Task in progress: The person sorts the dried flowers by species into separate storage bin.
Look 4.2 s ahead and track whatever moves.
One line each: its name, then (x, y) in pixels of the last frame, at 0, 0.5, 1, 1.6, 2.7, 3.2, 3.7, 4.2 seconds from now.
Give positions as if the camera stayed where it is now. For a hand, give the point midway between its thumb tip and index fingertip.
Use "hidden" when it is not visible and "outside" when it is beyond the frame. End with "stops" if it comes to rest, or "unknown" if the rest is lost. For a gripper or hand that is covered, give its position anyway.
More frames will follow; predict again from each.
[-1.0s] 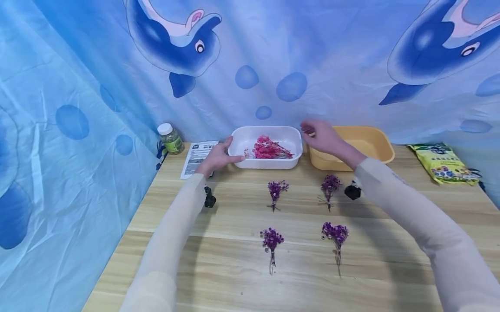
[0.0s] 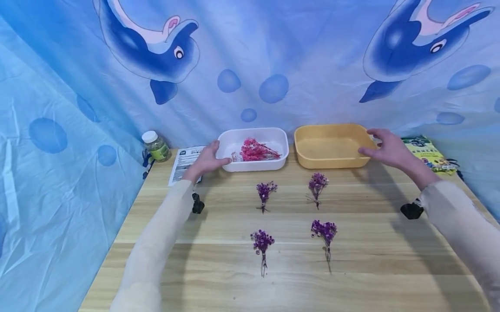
purple dried flower sprig: (265, 192) (265, 192) (265, 192) (265, 191) (269, 189) (269, 185) (278, 181) (294, 161)
left hand: (219, 149) (214, 149) (257, 191) (262, 194) (266, 190) (264, 185) (271, 179) (287, 156)

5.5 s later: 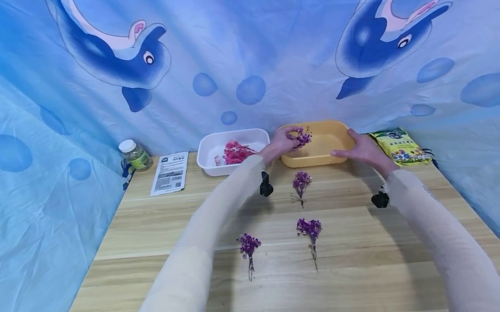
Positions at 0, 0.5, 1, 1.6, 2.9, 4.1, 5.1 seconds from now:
purple dried flower sprig: (302, 138) (309, 142) (310, 154) stops
purple dried flower sprig: (301, 184) (301, 184) (301, 184) (301, 184) (302, 180) (302, 156) (304, 132)
left hand: (298, 136) (303, 140) (307, 137) (300, 173) (298, 183) (300, 157) (300, 133)

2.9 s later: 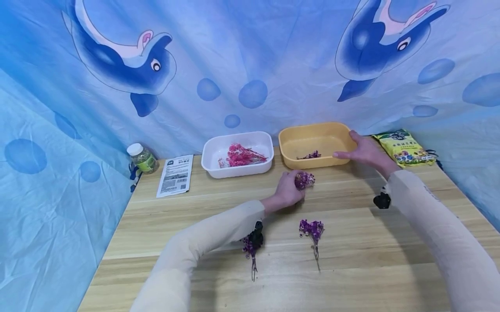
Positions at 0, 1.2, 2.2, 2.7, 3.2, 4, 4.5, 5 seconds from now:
purple dried flower sprig: (304, 181) (303, 157) (305, 134) (305, 134) (306, 151) stops
left hand: (300, 184) (302, 159) (302, 135) (300, 135) (299, 134) (274, 169) (243, 219) (248, 245)

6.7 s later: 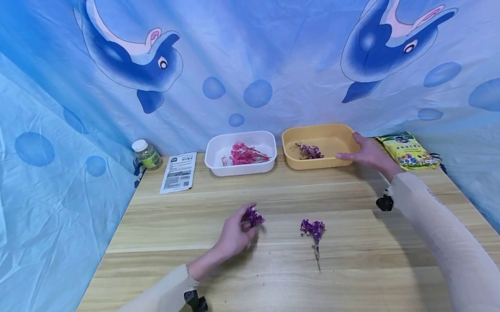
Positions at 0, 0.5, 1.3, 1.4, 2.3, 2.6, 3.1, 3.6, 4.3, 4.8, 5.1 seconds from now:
purple dried flower sprig: (254, 218) (269, 192) (301, 147) (302, 142) (300, 134) (303, 147) hidden hidden hidden hidden hidden
left hand: (252, 219) (268, 191) (303, 147) (304, 141) (297, 132) (296, 131) (296, 133) (303, 172) (315, 230) (318, 232) (312, 232)

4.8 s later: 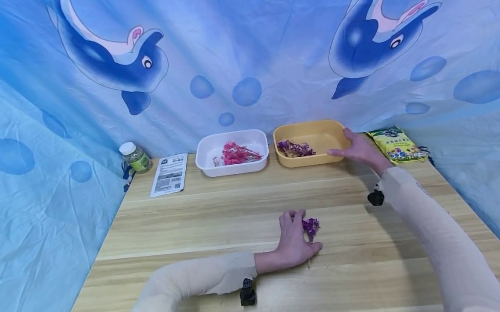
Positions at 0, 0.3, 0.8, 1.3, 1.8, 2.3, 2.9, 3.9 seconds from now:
purple dried flower sprig: (310, 229) (309, 228) (306, 223) (306, 207) (305, 183) (309, 147) (316, 132) (321, 126)
left hand: (310, 230) (305, 230) (302, 225) (305, 209) (299, 184) (304, 146) (313, 130) (316, 124)

